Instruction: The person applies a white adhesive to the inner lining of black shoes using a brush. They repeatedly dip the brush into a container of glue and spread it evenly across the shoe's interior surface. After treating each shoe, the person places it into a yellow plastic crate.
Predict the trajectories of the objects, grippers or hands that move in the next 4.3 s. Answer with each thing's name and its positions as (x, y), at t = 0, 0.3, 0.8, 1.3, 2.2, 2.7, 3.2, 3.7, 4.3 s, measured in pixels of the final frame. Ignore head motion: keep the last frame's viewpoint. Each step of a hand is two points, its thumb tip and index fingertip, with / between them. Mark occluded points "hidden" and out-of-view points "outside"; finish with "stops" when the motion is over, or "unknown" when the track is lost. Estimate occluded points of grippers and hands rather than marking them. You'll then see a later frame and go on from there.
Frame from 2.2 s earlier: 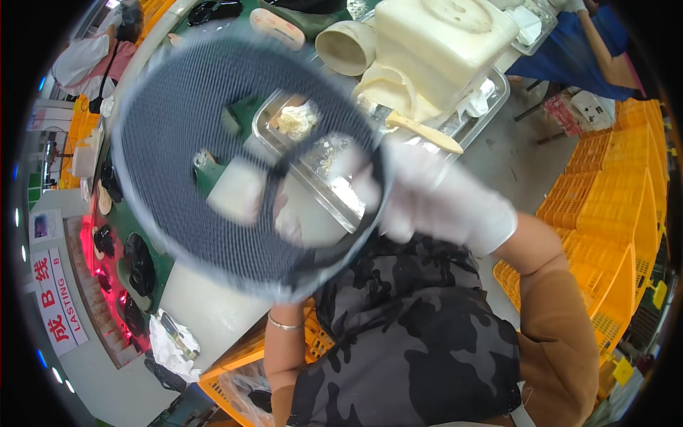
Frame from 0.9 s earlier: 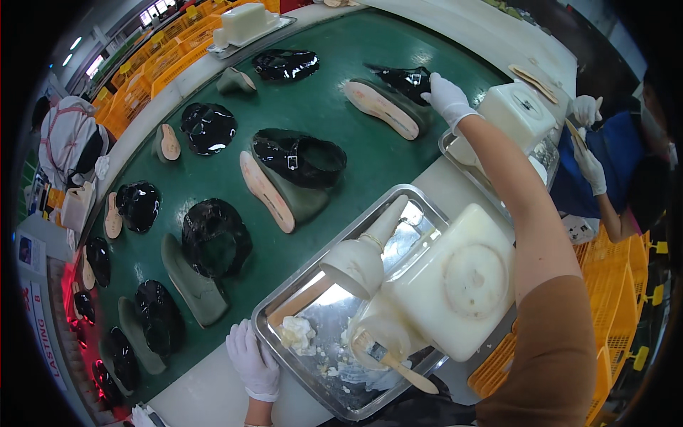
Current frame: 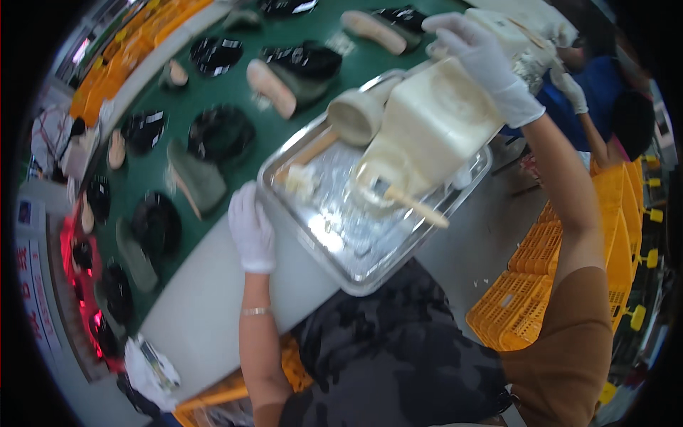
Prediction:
crumpled whitish glue wad: (298, 181) (298, 181) (309, 182) (288, 209) hidden hidden (272, 183) (284, 190) (308, 194)
left hand: (256, 204)/(254, 187) (259, 203)/(251, 185) (309, 203)/(308, 166) (293, 218)/(275, 195) (324, 220)/(322, 216) (309, 205)/(307, 204) (259, 178)/(261, 170) (303, 188)/(297, 186) (317, 227)/(322, 219)
right hand: (438, 34)/(427, 28) (361, 31)/(361, 29) (364, 57)/(371, 61) (359, 60)/(369, 62) (360, 65)/(365, 68) (359, 65)/(363, 68) (358, 65)/(361, 67) (361, 65)/(362, 67) (368, 64)/(372, 67)

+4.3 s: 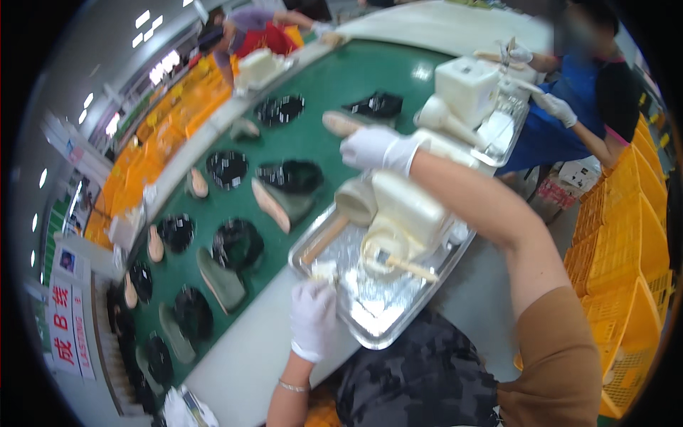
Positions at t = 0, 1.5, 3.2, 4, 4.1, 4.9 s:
left hand: (331, 300)/(333, 292) (367, 325)/(366, 324) (319, 277)/(318, 277) (320, 282)/(316, 280) (321, 283)/(316, 281) (320, 284)/(314, 275)

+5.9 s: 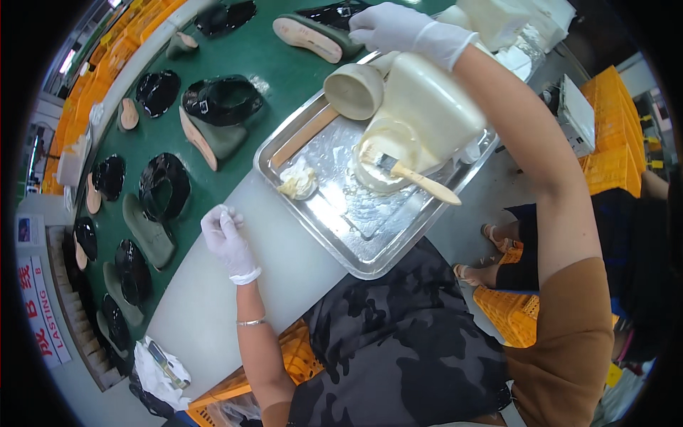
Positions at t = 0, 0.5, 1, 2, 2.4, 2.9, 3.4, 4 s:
left hand: (225, 214)/(226, 209) (244, 215)/(242, 203) (263, 215)/(260, 206) (291, 249)/(273, 227) (306, 259)/(278, 233) (317, 263)/(283, 235) (317, 258)/(284, 231) (312, 262)/(280, 235)
right hand: (353, 37)/(361, 39) (353, 39)/(359, 40) (364, 34)/(368, 37) (344, 31)/(345, 34) (391, 58)/(400, 64) (400, 76)/(415, 77) (398, 80)/(410, 83) (389, 74)/(401, 77)

